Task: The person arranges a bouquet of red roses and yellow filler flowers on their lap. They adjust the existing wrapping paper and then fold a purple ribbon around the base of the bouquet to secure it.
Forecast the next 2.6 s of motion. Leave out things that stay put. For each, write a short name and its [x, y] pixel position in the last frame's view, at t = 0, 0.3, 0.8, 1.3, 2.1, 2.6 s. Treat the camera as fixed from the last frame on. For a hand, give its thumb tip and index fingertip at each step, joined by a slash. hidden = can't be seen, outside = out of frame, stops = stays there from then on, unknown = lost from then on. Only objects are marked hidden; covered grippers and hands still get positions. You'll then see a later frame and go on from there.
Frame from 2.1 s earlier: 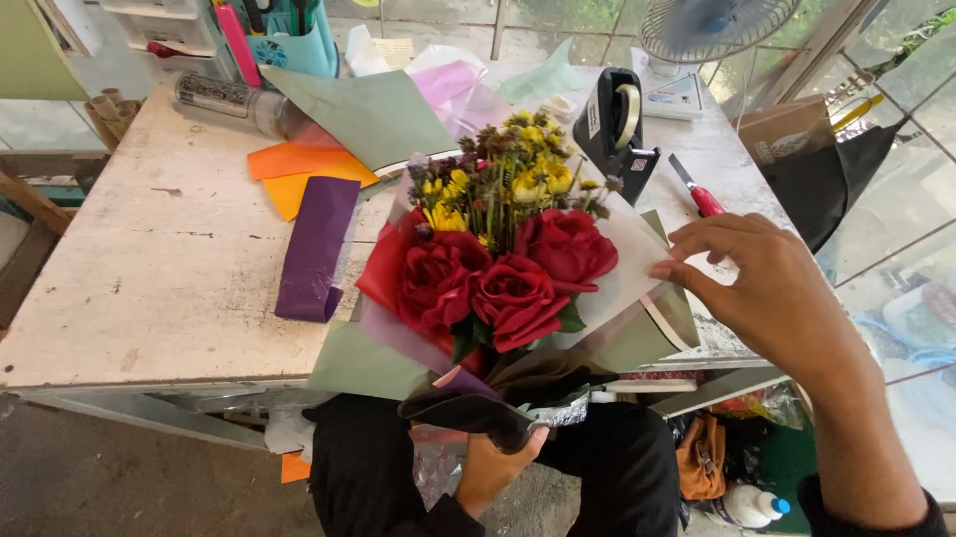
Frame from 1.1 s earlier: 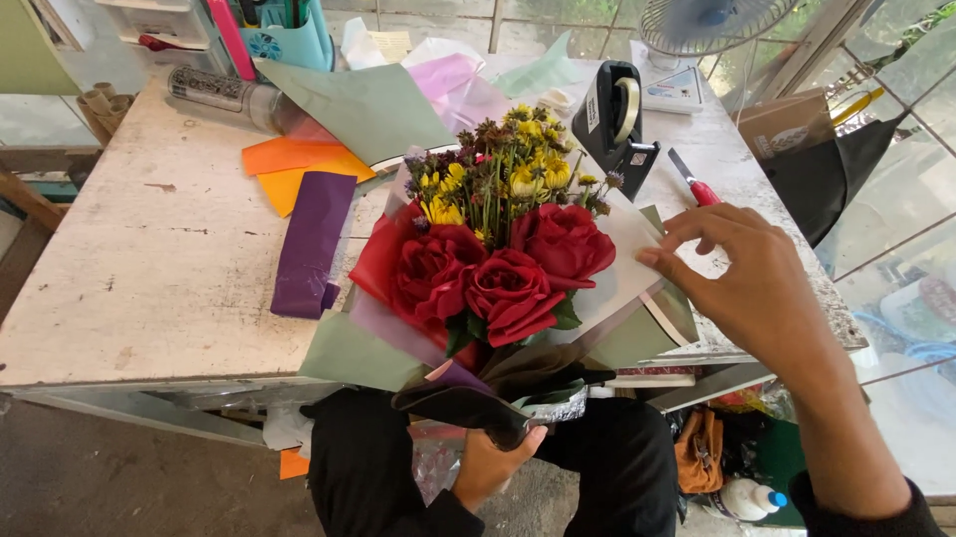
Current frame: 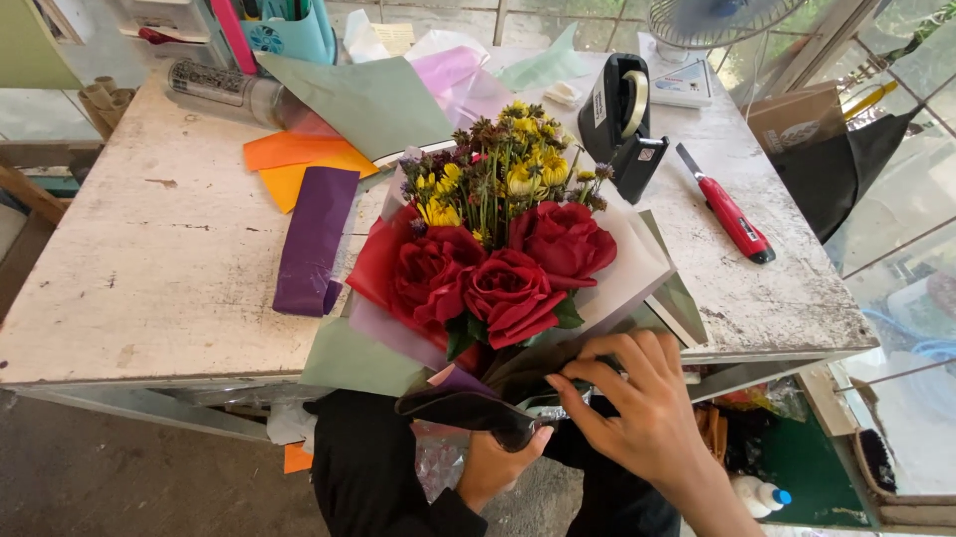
left hand: [549, 429]/[538, 438] [550, 430]/[542, 439] [551, 431]/[539, 440] [551, 431]/[531, 449] [551, 431]/[526, 453] [551, 428]/[543, 442]
right hand: [551, 381]/[566, 375] [544, 384]/[561, 370] [539, 373]/[561, 360] [552, 369]/[588, 364] [669, 341]/[710, 334] [621, 303]/[626, 275]

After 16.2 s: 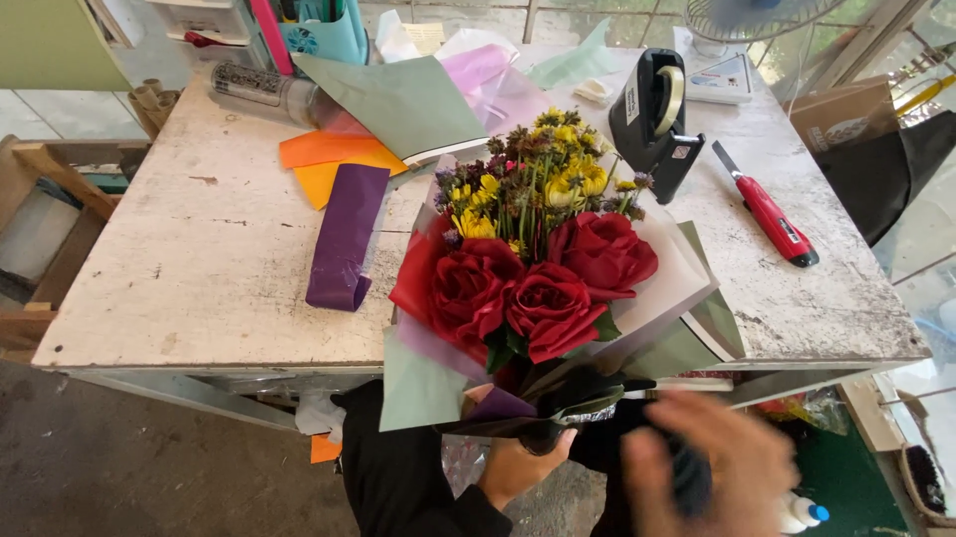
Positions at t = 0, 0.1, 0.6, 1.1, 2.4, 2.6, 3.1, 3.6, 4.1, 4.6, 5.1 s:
right hand: [637, 422]/[652, 403] [705, 380]/[726, 368] [666, 290]/[701, 263] [688, 289]/[701, 267] [705, 262]/[706, 281] [716, 244]/[697, 253] [697, 269]/[710, 251] [666, 198]/[657, 179] [608, 200]/[593, 176] [608, 199]/[603, 184] [623, 174]/[624, 164]

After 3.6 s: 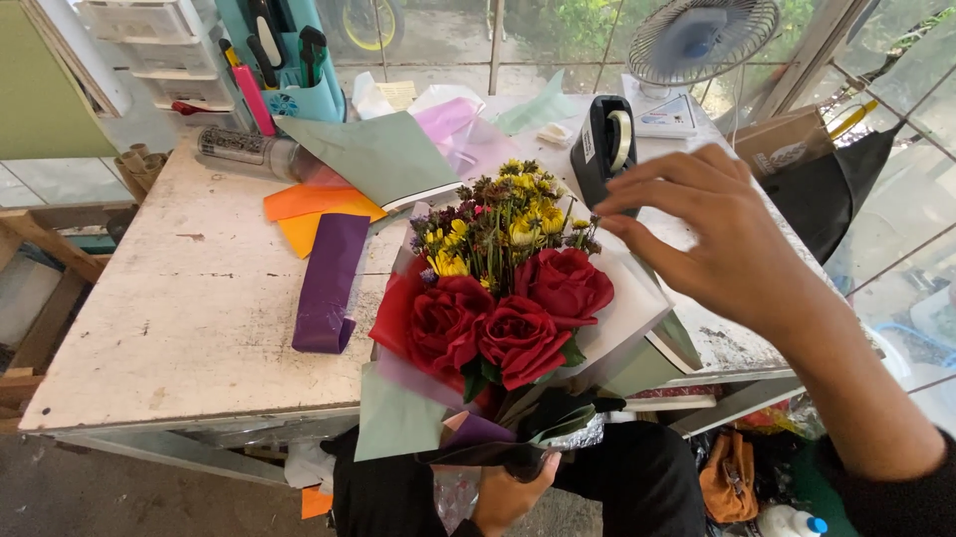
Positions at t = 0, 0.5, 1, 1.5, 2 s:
wrapped bouquet of red roses and yellow flowers: [509, 327] [515, 325] [515, 322] [513, 324] [487, 290]
left hand: [560, 457]/[554, 465] [557, 463]/[558, 455] [558, 466]/[558, 458] [553, 463]/[562, 453] [557, 452]/[537, 451]
right hand: [607, 228]/[600, 213] [563, 233]/[548, 212] [563, 232]/[557, 219] [571, 210]/[572, 202] [829, 324]/[818, 341]

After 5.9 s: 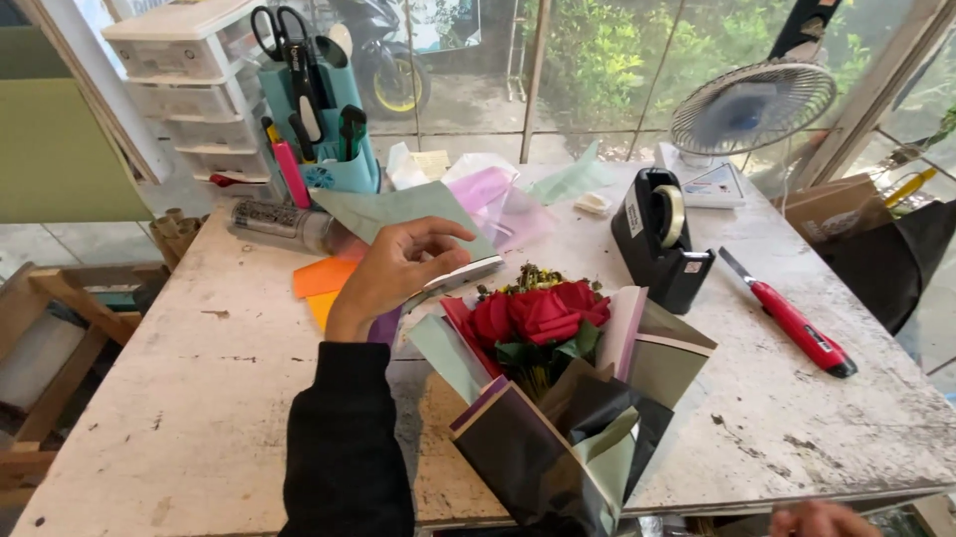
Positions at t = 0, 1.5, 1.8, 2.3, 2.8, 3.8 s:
left hand: [470, 259]/[474, 244] [422, 241]/[429, 286] [432, 242]/[434, 289] [437, 249]/[435, 291] [435, 244]/[459, 262] [382, 198]/[422, 227]
right hand: [812, 507]/[804, 508] [442, 361]/[463, 366] [435, 371]/[465, 369] [447, 363]/[470, 375] [665, 250]/[645, 256] [660, 282]/[654, 278]

